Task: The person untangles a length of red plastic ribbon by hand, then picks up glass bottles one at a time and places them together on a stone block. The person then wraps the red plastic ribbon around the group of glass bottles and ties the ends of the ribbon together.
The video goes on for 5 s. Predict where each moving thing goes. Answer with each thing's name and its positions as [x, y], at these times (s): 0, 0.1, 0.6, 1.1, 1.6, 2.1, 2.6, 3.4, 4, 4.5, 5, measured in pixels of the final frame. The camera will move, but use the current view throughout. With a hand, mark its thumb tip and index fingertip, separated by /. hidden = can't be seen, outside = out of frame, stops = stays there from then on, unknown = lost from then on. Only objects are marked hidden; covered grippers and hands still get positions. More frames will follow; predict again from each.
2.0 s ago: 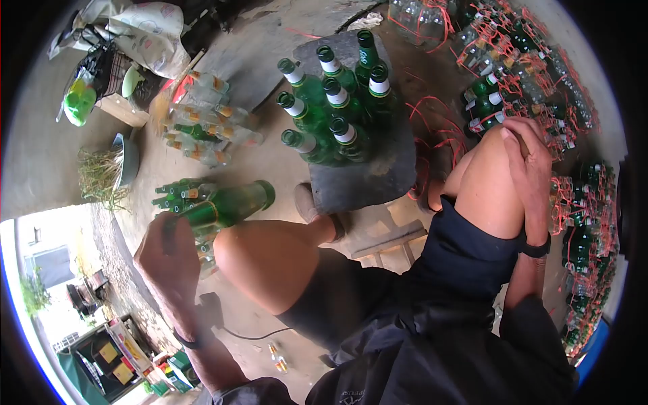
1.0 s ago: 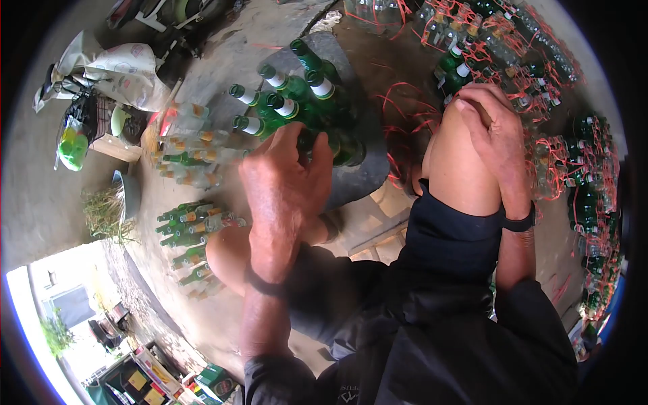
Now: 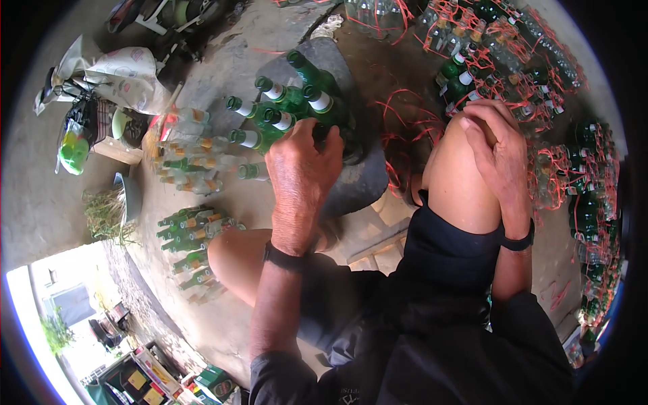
green glass bottle: hidden hidden hidden [227, 262] [227, 262] [227, 262] [229, 260] [243, 206] [248, 201] stops
left hand: [334, 131]/[318, 125] [334, 131]/[318, 124] [287, 192]/[272, 181] [205, 284]/[205, 281] [212, 293]/[208, 291] [210, 271]/[203, 272] [217, 266]/[213, 266] [227, 212]/[223, 211] [236, 203]/[230, 201] [233, 212]/[221, 208] [199, 249]/[199, 238]
right hand: [471, 121]/[472, 110] [469, 120]/[472, 111] [476, 117]/[470, 106] [470, 109]/[468, 96] [463, 97]/[466, 88] [458, 96]/[459, 86] [463, 98]/[464, 88] [468, 110]/[465, 98] [470, 111]/[468, 103] [459, 117]/[458, 109] [479, 105]/[470, 105]

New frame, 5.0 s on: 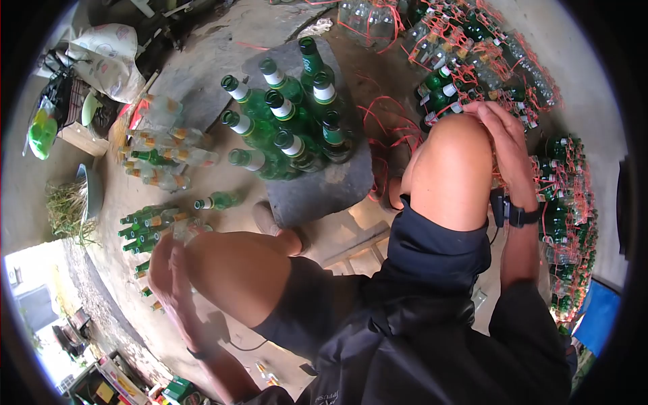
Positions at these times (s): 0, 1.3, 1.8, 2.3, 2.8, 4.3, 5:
red plastic ribbon: [390, 124] [390, 124] [386, 116] [468, 68] [570, 88] [539, 139] [546, 152]
left hand: [178, 245]/[175, 233] [233, 234]/[226, 225] [233, 226]/[231, 216] [250, 231]/[245, 218] [491, 162]/[438, 71] [403, 45]/[396, 41] [346, 41]/[347, 37]
right hand: [479, 111]/[469, 110] [389, 139]/[384, 129] [401, 120]/[397, 117] [492, 79]/[481, 72] [581, 112]/[573, 94] [571, 189]/[565, 192] [576, 194]/[571, 185]

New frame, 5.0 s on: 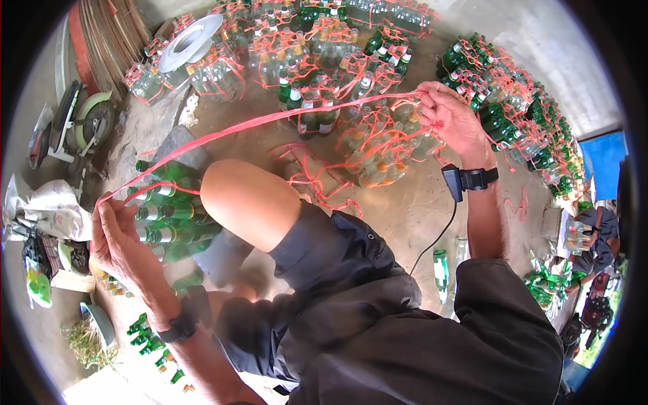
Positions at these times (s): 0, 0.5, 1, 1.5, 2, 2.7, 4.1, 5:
red plastic ribbon: [268, 118] [275, 105] [309, 118] [327, 111] [338, 159] [318, 143] [342, 155] [325, 136]
left hand: [102, 206]/[108, 195] [107, 201]/[111, 190] [136, 186]/[136, 176] [149, 170]/[151, 162] [182, 157]/[175, 134] [333, 154]/[330, 135] [339, 162]/[337, 145] [245, 148]/[239, 129]
right hand: [436, 91]/[421, 88] [460, 81]/[448, 72] [512, 101]/[506, 90] [531, 111]/[526, 104] [525, 85]/[515, 70] [343, 133]/[329, 126] [344, 159]/[343, 162] [393, 157]/[390, 163]

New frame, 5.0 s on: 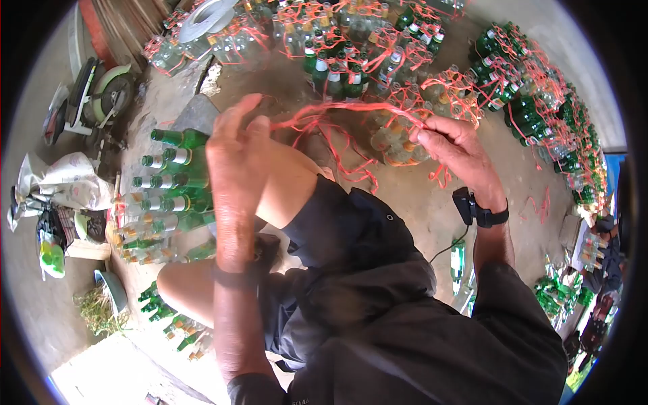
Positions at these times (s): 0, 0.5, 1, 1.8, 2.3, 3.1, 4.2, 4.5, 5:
red plastic ribbon: [349, 106] [366, 158] [340, 151] [240, 214] [265, 206] [305, 178] [278, 211] [280, 214] [277, 192]
left hand: [261, 115]/[256, 95] [348, 169]/[349, 150] [297, 152]/[304, 146] [257, 256]/[276, 229] [237, 272]/[259, 273] [214, 249]/[231, 251] [218, 244]/[228, 248] [225, 251]/[234, 257] [230, 240]/[239, 251]
right hand: [421, 136]/[418, 141] [387, 160]/[382, 153] [455, 181]/[427, 180] [211, 186]/[186, 174] [308, 121]/[293, 111] [362, 167]/[367, 161] [345, 182]/[345, 180] [346, 173]/[343, 172] [327, 157]/[330, 153]

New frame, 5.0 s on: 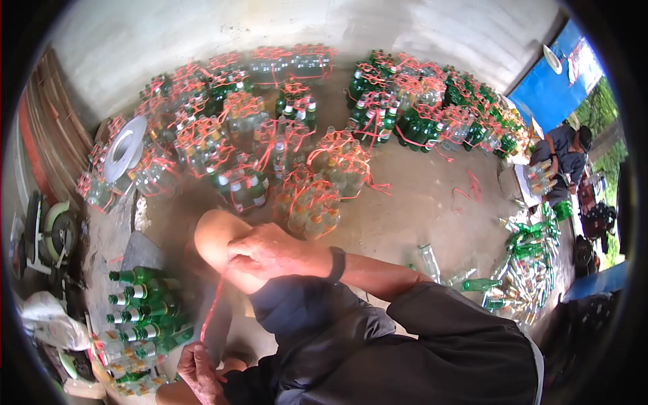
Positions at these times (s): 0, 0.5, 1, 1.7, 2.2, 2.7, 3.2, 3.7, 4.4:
red plastic ribbon: [215, 301] [205, 297] [209, 308] [193, 315] [189, 323] [224, 320] [100, 316] [99, 290] [188, 266]
left hand: [197, 345]/[208, 353] [193, 338]/[205, 355] [189, 348]/[200, 353] [167, 365]/[178, 367] [156, 372]/[165, 373] [192, 369]/[198, 368] [97, 374]/[106, 371] [97, 341]/[103, 339] [151, 337]/[154, 337]
right hand: [237, 263]/[239, 260] [230, 271]/[233, 265] [232, 268]/[231, 267] [220, 271]/[222, 268] [244, 259]/[249, 257] [293, 217]/[301, 208] [118, 233]/[132, 229] [113, 244]/[121, 243] [158, 258]/[161, 257]

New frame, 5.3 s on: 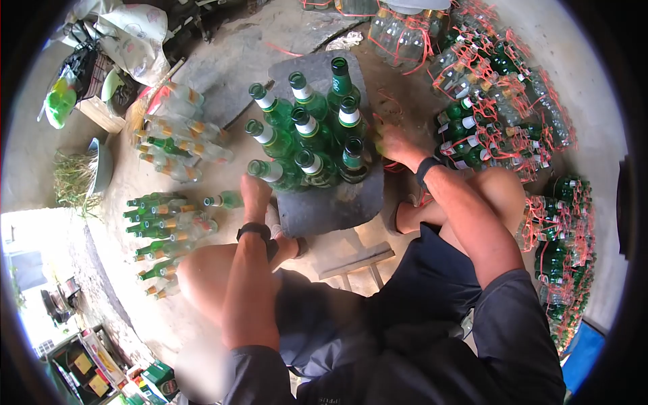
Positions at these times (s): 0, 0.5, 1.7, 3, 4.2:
red plastic ribbon: [381, 127] [383, 131] [366, 154] [369, 182] [362, 185]
left hand: [270, 170]/[267, 170] [274, 187]/[275, 190] [301, 201]/[307, 202] [354, 196]/[361, 198] [364, 184]/[368, 188]
right hand: [372, 134]/[373, 129] [375, 152]/[376, 154] [366, 180]/[371, 184] [378, 198]/[387, 203] [372, 194]/[366, 195]

